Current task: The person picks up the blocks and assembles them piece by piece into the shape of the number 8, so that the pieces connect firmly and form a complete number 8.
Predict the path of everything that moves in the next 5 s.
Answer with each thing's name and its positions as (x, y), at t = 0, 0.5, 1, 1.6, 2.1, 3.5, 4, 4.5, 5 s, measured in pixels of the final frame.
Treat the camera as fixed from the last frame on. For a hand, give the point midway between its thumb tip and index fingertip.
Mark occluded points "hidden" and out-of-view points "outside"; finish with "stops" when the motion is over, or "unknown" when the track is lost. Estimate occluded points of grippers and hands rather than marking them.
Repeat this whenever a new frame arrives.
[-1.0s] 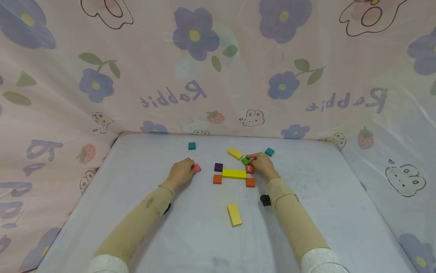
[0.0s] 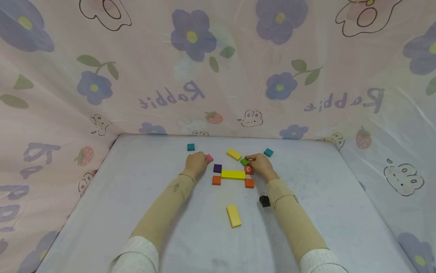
pink square block: (209, 158) (212, 158) (218, 158) (222, 159) stops
left hand: (209, 162) (212, 160) (218, 158) (222, 159) stops

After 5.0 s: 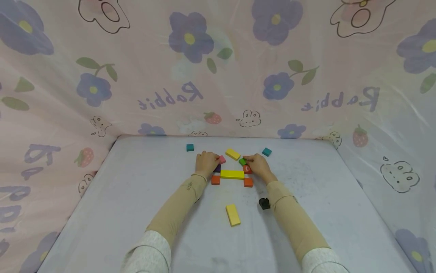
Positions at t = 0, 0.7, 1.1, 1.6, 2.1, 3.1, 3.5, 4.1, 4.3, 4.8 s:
right hand: (247, 160) (240, 156) (237, 156) (237, 156) (237, 156) (240, 153) (251, 153) (270, 154) stops

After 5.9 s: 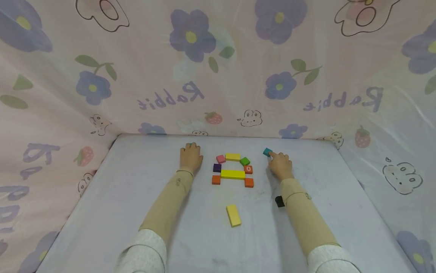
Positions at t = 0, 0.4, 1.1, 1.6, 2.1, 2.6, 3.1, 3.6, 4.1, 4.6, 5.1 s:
teal square block: (190, 146) (190, 146) (192, 147) (193, 148) (194, 151) (196, 157) (196, 162) (197, 168) (198, 174) (199, 180) (205, 189)
teal square block: (267, 152) (268, 153) (268, 153) (268, 154) (268, 157) (268, 163) (267, 168) (266, 177) (263, 185) (261, 191) (261, 191)
left hand: (202, 153) (197, 151) (194, 152) (194, 154) (194, 157) (196, 164) (197, 169) (197, 175) (197, 182) (198, 189) (204, 199)
right hand: (274, 157) (275, 158) (274, 158) (275, 159) (274, 162) (274, 167) (273, 173) (272, 183) (270, 192) (268, 197) (267, 197)

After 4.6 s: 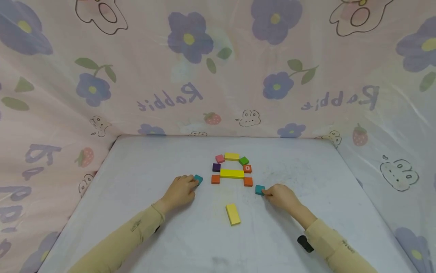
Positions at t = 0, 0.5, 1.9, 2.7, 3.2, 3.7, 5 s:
teal square block: (198, 179) (205, 188) (218, 190) (219, 189) stops
teal square block: (260, 190) (260, 190) (247, 191) (244, 189) stops
left hand: (197, 188) (203, 198) (219, 198) stops
right hand: (267, 196) (266, 195) (251, 195) (246, 195) (248, 195) (248, 195) (243, 197)

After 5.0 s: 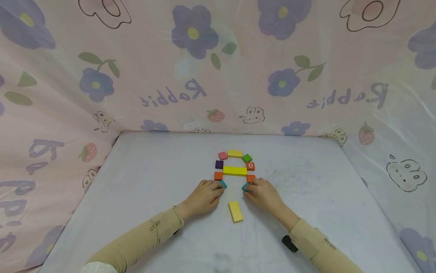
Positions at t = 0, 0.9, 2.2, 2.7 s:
short yellow rectangular block: (236, 212) (235, 210) (233, 195) (232, 193)
right hand: (247, 195) (238, 215) (235, 202) (234, 199)

